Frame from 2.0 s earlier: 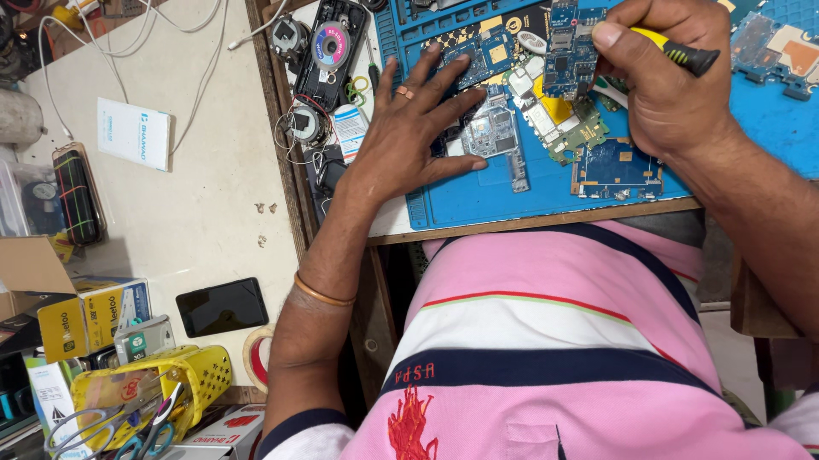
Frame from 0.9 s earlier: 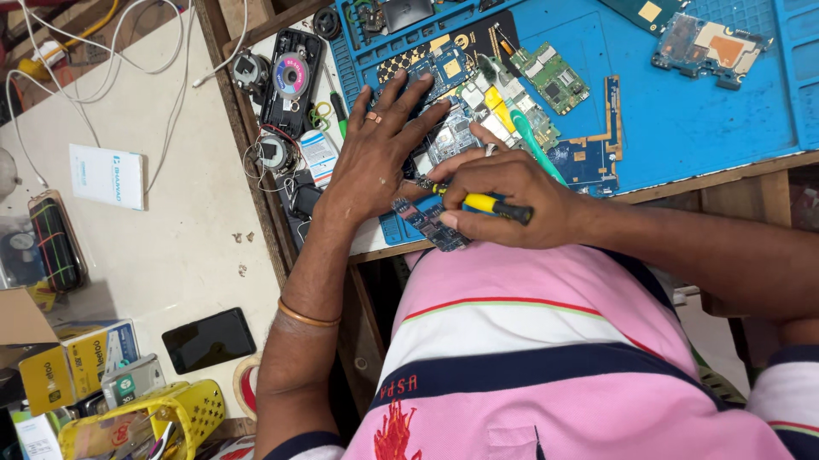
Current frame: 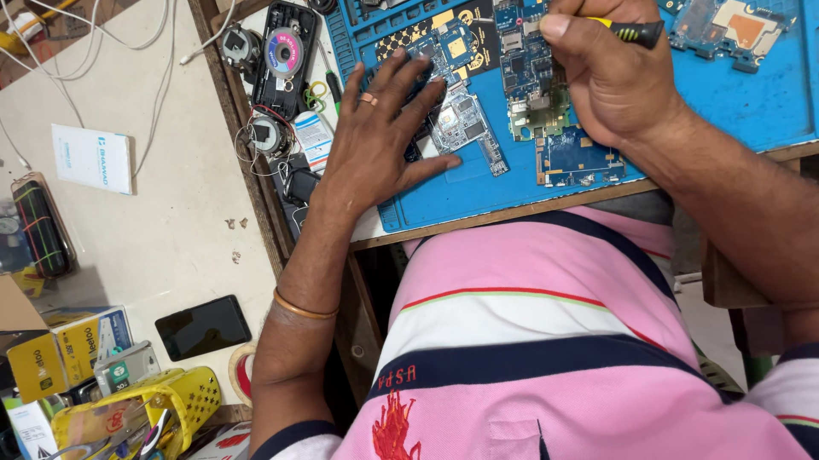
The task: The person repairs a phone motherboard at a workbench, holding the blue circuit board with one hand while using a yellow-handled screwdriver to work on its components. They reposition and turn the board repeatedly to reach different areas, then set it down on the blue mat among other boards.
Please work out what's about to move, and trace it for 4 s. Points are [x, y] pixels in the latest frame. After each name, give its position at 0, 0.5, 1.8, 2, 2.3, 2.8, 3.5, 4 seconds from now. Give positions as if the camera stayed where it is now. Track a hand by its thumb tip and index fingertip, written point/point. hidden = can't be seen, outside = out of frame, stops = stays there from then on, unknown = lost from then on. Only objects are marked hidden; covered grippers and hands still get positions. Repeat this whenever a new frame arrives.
blue phone motherboard: [525, 54] [521, 59] [465, 109] [438, 84] [444, 82] [446, 84] [440, 78] [465, 97]
yellow-handled screwdriver: [601, 26] [596, 29] [525, 95] [538, 90] [530, 126] [531, 110] [540, 103] [529, 88]
left hand: [460, 171]/[438, 89] [433, 173]/[409, 121] [451, 123]/[458, 105] [430, 100]/[428, 103] [427, 92]/[424, 98] [429, 96]/[427, 100] [427, 92]/[425, 95] [449, 106]/[451, 109]
right hand: [554, 31]/[558, 53] [549, 30]/[555, 47] [484, 100]/[485, 96] [501, 96]/[491, 69] [497, 123]/[482, 104] [499, 111]/[488, 104] [508, 96]/[492, 90] [495, 90]/[486, 66]

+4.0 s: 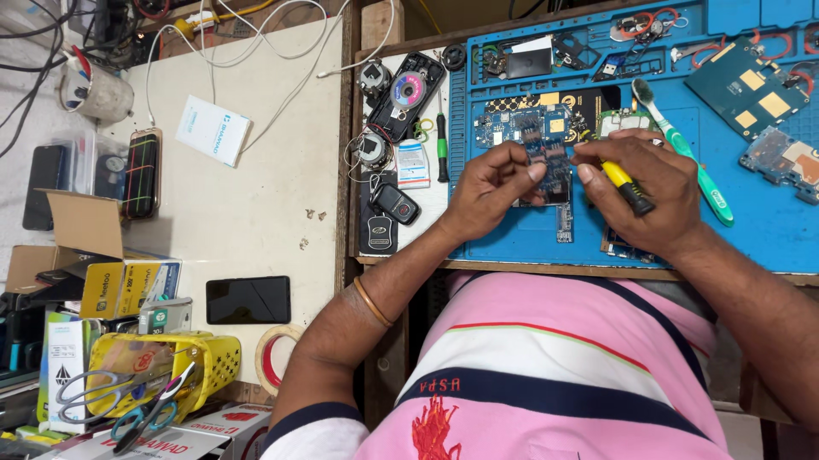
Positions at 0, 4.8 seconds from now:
blue phone motherboard: [550, 169] [576, 158]
left hand: [535, 173]/[533, 175] outside
right hand: [584, 169]/[582, 149] [567, 200]/[596, 123]

